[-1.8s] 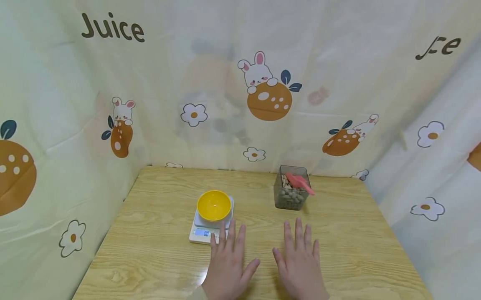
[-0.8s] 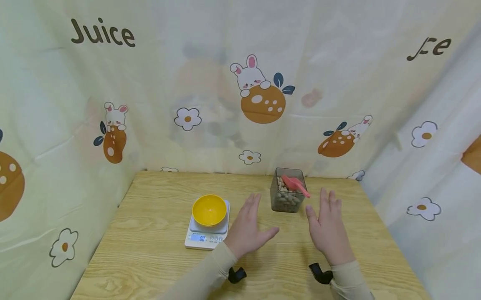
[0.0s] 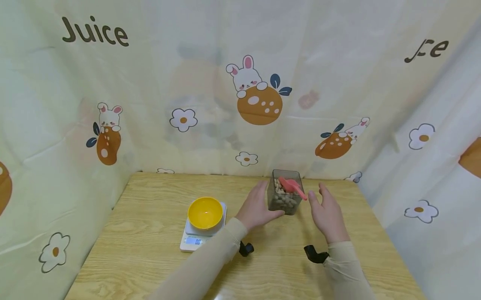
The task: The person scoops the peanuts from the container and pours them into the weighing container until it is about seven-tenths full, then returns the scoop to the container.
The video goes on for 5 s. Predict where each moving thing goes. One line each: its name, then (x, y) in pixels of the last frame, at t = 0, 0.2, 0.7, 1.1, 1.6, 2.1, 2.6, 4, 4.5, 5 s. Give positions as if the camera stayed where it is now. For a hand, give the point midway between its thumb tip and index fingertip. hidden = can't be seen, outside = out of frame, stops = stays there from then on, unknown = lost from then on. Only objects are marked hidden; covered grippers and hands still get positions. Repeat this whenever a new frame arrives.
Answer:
gray translucent peanut container: (286, 193) (286, 193) (286, 193) (286, 193) (287, 193) (286, 199) (285, 210) (281, 230) stops
pink plastic scoop: (292, 187) (292, 187) (290, 186) (290, 185) (291, 184) (289, 186) (288, 194) (290, 217) (287, 221) (284, 222)
left hand: (283, 193) (284, 190) (287, 186) (288, 184) (288, 184) (288, 189) (286, 201) (281, 221) stops
right hand: (321, 184) (317, 185) (309, 192) (309, 190) (311, 188) (312, 184) (309, 189) (307, 214) (310, 210) (306, 212)

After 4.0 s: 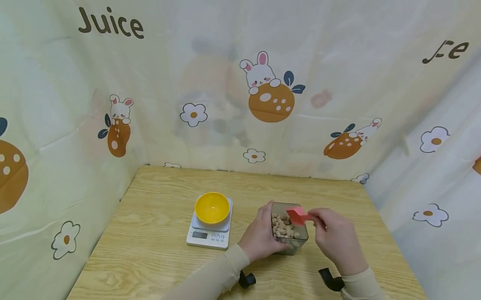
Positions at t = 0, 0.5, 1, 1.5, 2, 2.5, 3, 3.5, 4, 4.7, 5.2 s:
pink plastic scoop: (300, 216) (296, 220) (293, 220) stops
right hand: (316, 213) (319, 209) (314, 211) (311, 210) (307, 211) (311, 210) (308, 213) (313, 212) (304, 214) (316, 213) (315, 215)

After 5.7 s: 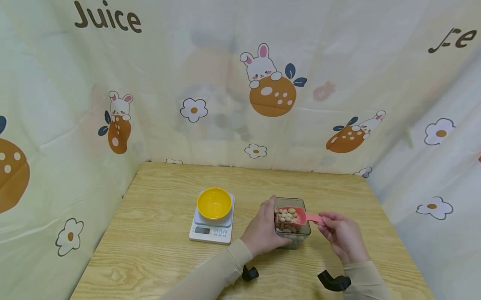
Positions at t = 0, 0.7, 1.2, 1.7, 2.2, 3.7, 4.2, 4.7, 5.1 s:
pink plastic scoop: (298, 217) (300, 206) (286, 197) (267, 191) (250, 192) (235, 192) (249, 189) (284, 197) (300, 207)
scoopful of peanuts: (287, 215) (289, 205) (275, 197) (256, 191) (241, 192) (214, 206) stops
left hand: (290, 214) (280, 213) (256, 199) (232, 193) (222, 199) (222, 200) (230, 195) (246, 194) (270, 204)
right hand: (326, 212) (329, 202) (314, 193) (293, 186) (278, 185) (257, 184) (277, 184) (313, 194) (330, 203)

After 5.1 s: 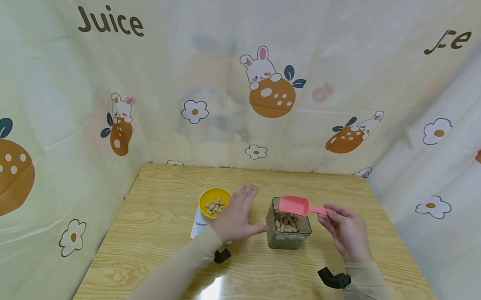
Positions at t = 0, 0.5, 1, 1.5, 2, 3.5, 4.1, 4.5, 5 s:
pink plastic scoop: (301, 207) (304, 214) (303, 218) (302, 221) (300, 219) (293, 219) stops
left hand: (271, 204) (288, 212) stops
right hand: (330, 202) (330, 207) (319, 211) (318, 210) (320, 203) (314, 208) (307, 211) stops

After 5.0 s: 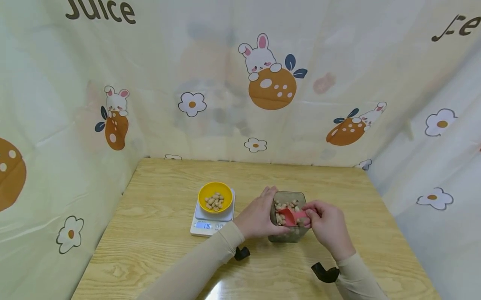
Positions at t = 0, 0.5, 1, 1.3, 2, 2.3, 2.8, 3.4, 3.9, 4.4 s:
pink plastic scoop: (292, 216) (291, 216) (291, 217) (291, 216) (293, 216) (291, 215) (296, 215) (299, 215) (300, 212) (304, 208)
scoopful of peanuts: hidden hidden hidden hidden hidden hidden (282, 216) (283, 216) (285, 210) (291, 206)
right hand: (310, 206) (313, 204) (312, 207) (308, 208) (313, 205) (312, 205) (317, 206) (320, 207) (327, 206) (332, 204)

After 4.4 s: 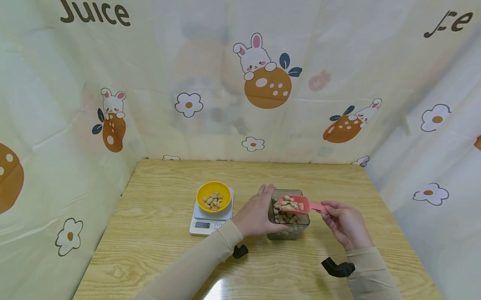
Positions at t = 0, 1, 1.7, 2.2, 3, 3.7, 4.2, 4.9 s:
pink plastic scoop: (301, 205) (287, 190) (253, 185) (239, 188) (237, 185) (270, 186) (296, 197) (302, 202)
scoopful of peanuts: (289, 203) (275, 191) (243, 186) (230, 191) (214, 200) stops
left hand: (289, 204) (258, 193) (223, 190) unknown
right hand: (329, 201) (314, 185) (279, 177) (262, 178) (260, 177) (299, 180) (326, 192) (321, 197)

